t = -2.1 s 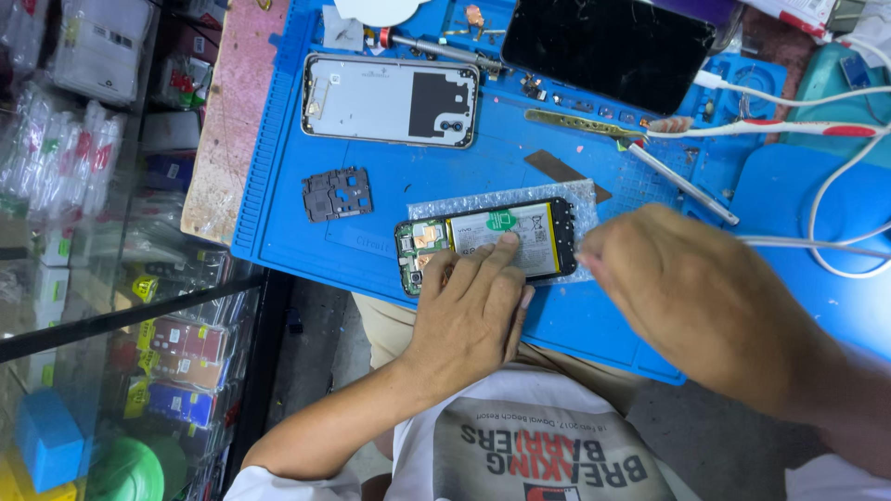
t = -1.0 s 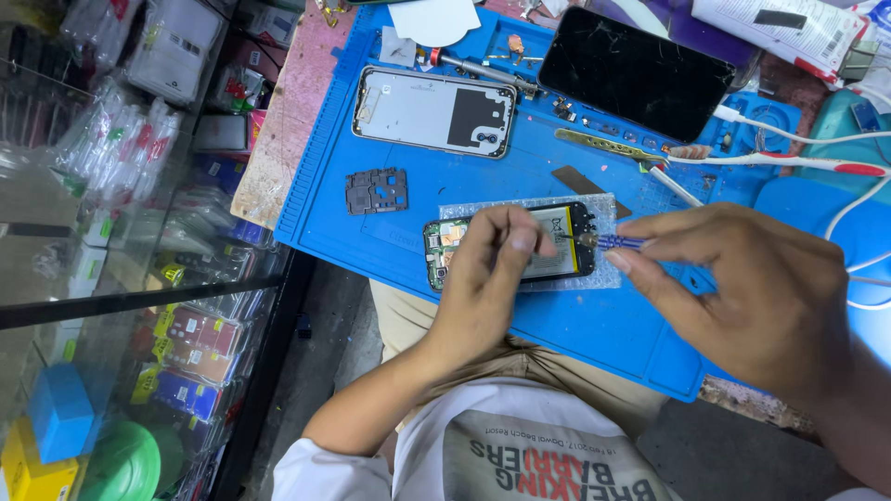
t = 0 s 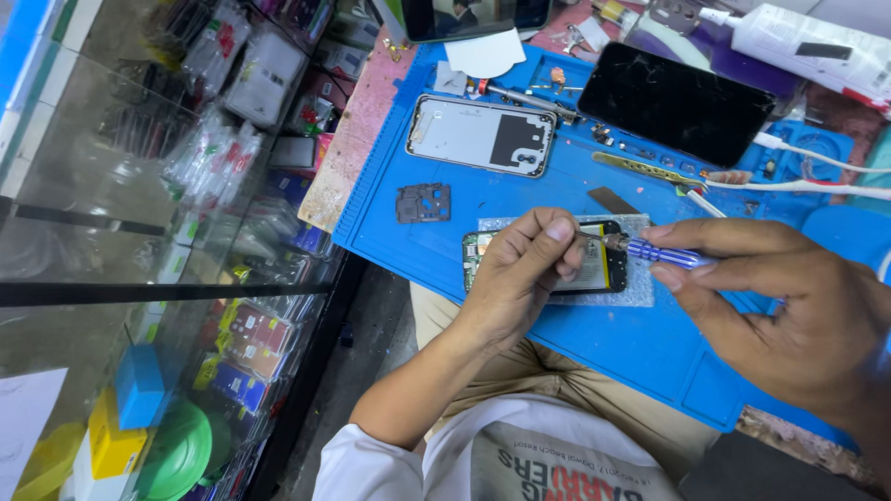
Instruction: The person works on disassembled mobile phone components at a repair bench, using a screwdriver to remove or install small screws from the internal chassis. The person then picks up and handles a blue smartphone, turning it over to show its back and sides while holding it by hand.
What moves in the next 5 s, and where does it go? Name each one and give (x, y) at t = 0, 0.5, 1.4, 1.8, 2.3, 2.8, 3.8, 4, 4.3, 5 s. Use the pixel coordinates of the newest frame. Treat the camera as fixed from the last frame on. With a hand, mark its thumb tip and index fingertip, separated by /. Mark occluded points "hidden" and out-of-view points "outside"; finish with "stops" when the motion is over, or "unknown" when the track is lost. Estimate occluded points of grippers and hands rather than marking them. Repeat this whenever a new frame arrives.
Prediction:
blue precision screwdriver: (675, 257) (683, 262) hidden hidden hidden (652, 282) (645, 288) (647, 286) (650, 284) (764, 245)
left hand: (560, 225)/(574, 238) (570, 226)/(580, 238) (594, 312)/(630, 279) (598, 315)/(630, 280) (567, 309)/(555, 220) (570, 307)/(553, 216) (572, 308)/(550, 215) (574, 309)/(549, 215) (571, 310)/(549, 215) (525, 304)/(517, 215)
right hand: (662, 281)/(679, 282) (672, 286)/(725, 270) (659, 296)/(680, 284) (655, 308)/(664, 299) (662, 302)/(697, 285) (648, 303)/(664, 278) (644, 305)/(654, 277) (641, 321)/(639, 288) (642, 307)/(659, 279) (723, 249)/(759, 235)

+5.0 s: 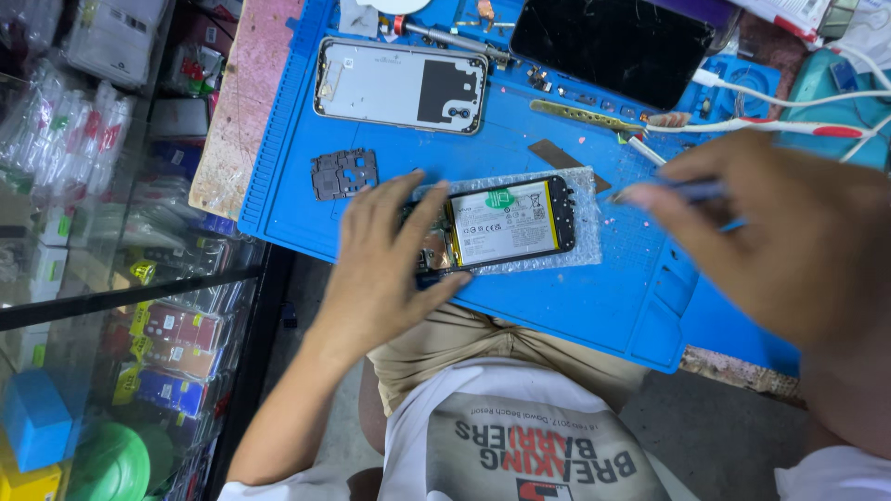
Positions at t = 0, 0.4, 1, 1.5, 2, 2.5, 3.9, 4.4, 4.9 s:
blue precision screwdriver: (689, 189) (687, 175) hidden hidden hidden hidden hidden (538, 224) (535, 209)
opened phone chassis with battery: (489, 225) (520, 227) (545, 228) (543, 228) (546, 228) (552, 223) (544, 231) stops
black plastic motherboard cover: (344, 174) (344, 174) (339, 194) (479, 241) (484, 240) (487, 235) (483, 243) (476, 240) (477, 239)
bubble wrap sheet: (508, 221) (533, 223) (554, 223) stops
left hand: (462, 280)/(437, 186) (474, 287)/(433, 183) (340, 219)/(333, 170) (445, 284)/(481, 248) (482, 287)/(473, 210) (482, 281)/(472, 225) (472, 277)/(490, 223) (472, 278)/(486, 222) (466, 282)/(473, 230)
right hand: (650, 198)/(684, 180) (659, 174)/(688, 145) (572, 253)/(565, 175) (567, 257)/(562, 173) (568, 261)/(555, 165) (576, 257)/(565, 165) (578, 264)/(569, 185) (510, 272)/(506, 198) (509, 247)/(517, 197)

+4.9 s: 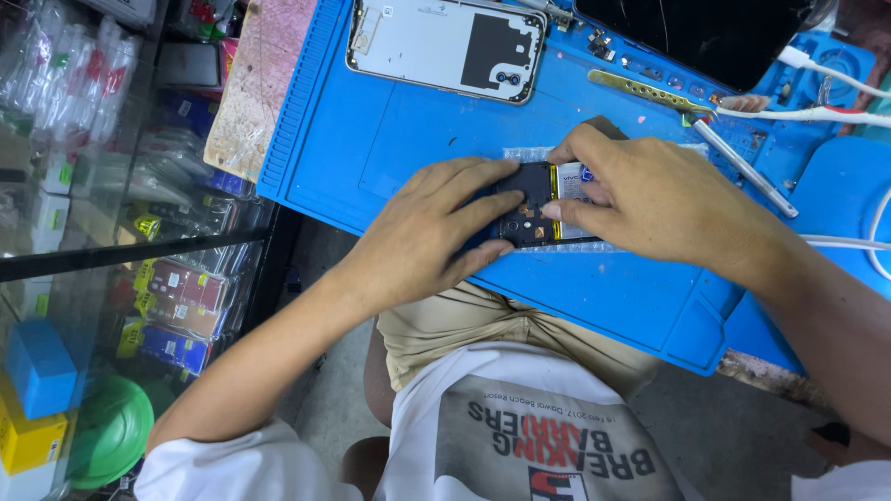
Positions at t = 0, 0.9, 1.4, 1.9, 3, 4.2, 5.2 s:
blue precision screwdriver: (586, 174) (584, 136) outside (634, 65) (624, 79) (630, 66) (629, 73)
opened phone chassis with battery: (592, 203) (608, 206) (618, 201) (635, 185) stops
black plastic motherboard cover: (523, 205) (535, 212) (532, 201) (540, 195) stops
left hand: (505, 251)/(518, 194) (503, 260)/(507, 200) (507, 291)/(516, 210) (505, 241)/(504, 173) (337, 10)/outside (417, 53)/(440, 79) (475, 68)/(492, 88)
right hand: (553, 215)/(565, 159) (551, 173)/(563, 144) outside (607, 84)/(651, 17) (598, 103)/(645, 73) (598, 79)/(692, 43) (586, 97)/(681, 58)

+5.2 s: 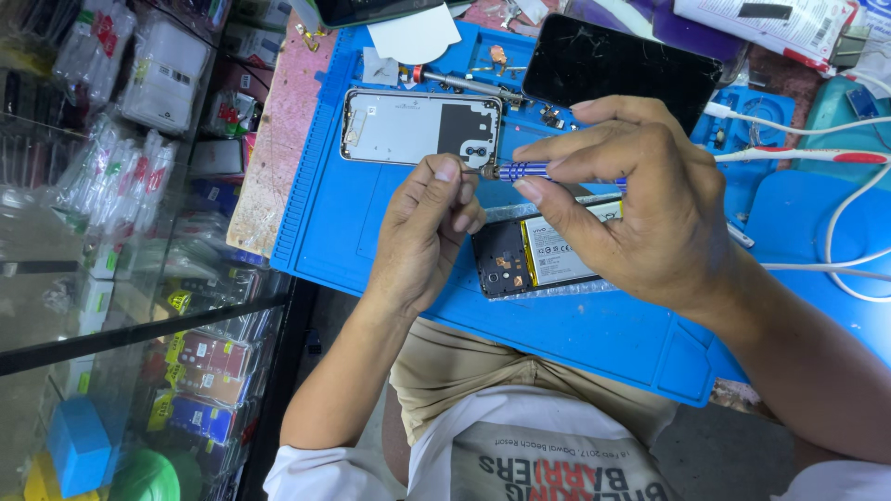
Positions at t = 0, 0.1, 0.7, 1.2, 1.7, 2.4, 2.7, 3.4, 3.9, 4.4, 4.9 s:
blue precision screwdriver: (543, 171) (540, 172) (575, 192) hidden hidden hidden (534, 203) (526, 204) (519, 208) (544, 197) (528, 205)
left hand: (445, 163)/(461, 176) (445, 163)/(461, 178) (501, 235)/(508, 216) (496, 251)/(512, 220) (431, 229)/(429, 191) (389, 145)/(376, 150) (431, 205)/(426, 185) (491, 287)/(493, 274) (495, 284)/(494, 274) (438, 194)/(453, 190) (443, 207)/(454, 217)
right hand: (520, 187)/(571, 163) (518, 188)/(570, 164) (552, 220)/(578, 186) (515, 226)/(538, 210) (517, 218)/(514, 186) (513, 235)/(511, 196) (500, 214)/(524, 185) (495, 207)/(520, 176) (498, 219)/(521, 188) (515, 205)/(576, 177) (505, 219)/(561, 191)

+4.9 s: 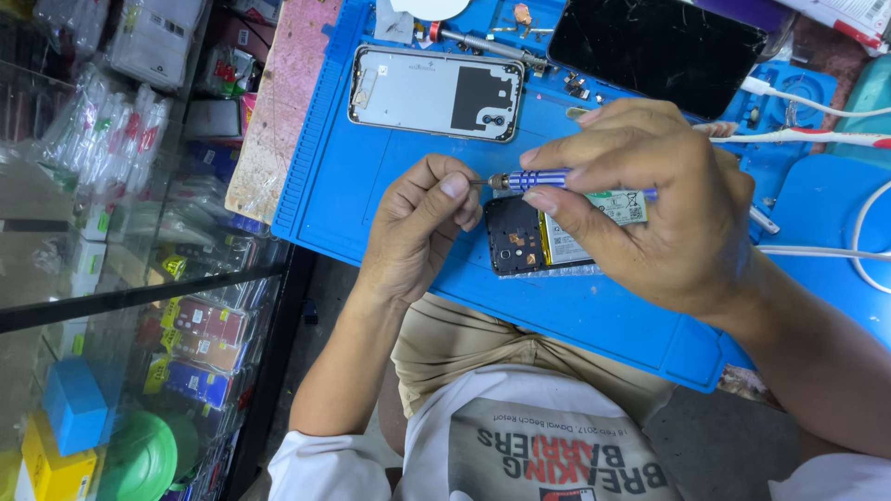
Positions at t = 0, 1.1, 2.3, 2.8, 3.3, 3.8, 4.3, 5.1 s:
blue precision screwdriver: (557, 180) hidden hidden hidden (553, 206) hidden hidden hidden
opened phone chassis with battery: (571, 230) (570, 229) (560, 230) (560, 230) (558, 220) (583, 209) (600, 191) (593, 186)
left hand: (456, 179)/(466, 190) (503, 255)/(536, 218) (383, 112)/(379, 106) (464, 221)/(464, 209) (502, 242)/(495, 238) (505, 243)/(505, 231) (485, 232)/(481, 207) (481, 219)/(471, 199)
right hand: (528, 194)/(598, 164) (536, 240)/(577, 220) (533, 240)/(549, 199) (531, 234)/(560, 202) (524, 220)/(560, 194) (549, 235)/(556, 228) (527, 234)/(533, 207) (505, 201)/(515, 178)

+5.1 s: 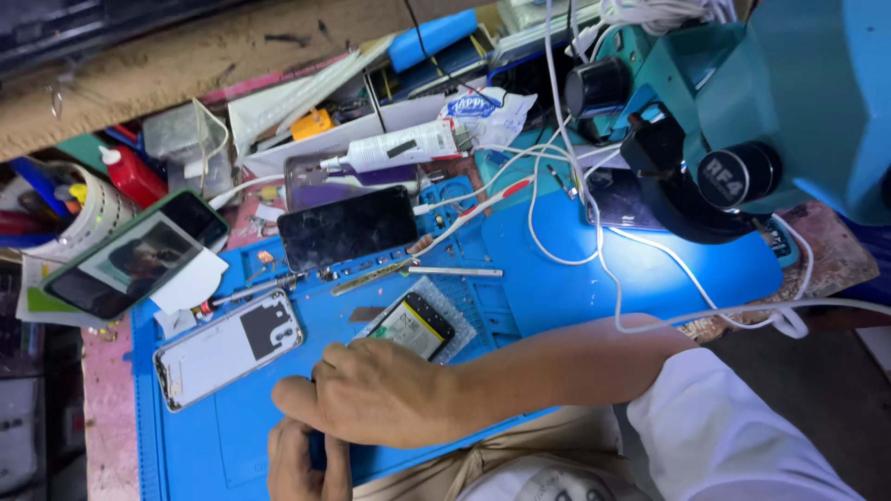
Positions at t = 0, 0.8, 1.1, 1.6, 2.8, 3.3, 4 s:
blue precision screwdriver: hidden (305, 395) (296, 395) (303, 386) hidden hidden (400, 330)
opened phone chassis with battery: (395, 341) (362, 396) (362, 396) (362, 396) (373, 370) (384, 381) (384, 387)
black plastic motherboard cover: hidden (335, 427) (335, 427) (335, 427) (349, 398) (362, 410) (369, 409)
left hand: (342, 415)/(323, 405) (268, 418)/(277, 414) (256, 420)/(266, 412) (275, 414)/(283, 409) (379, 433)/(370, 397) (394, 428)/(352, 372) (380, 413)/(372, 401)
right hand: (325, 402)/(318, 384) (305, 410)/(312, 375) (302, 404)/(304, 371) (307, 402)/(312, 375) (386, 430)/(394, 401) (383, 454)/(385, 422) (376, 338)/(380, 316)

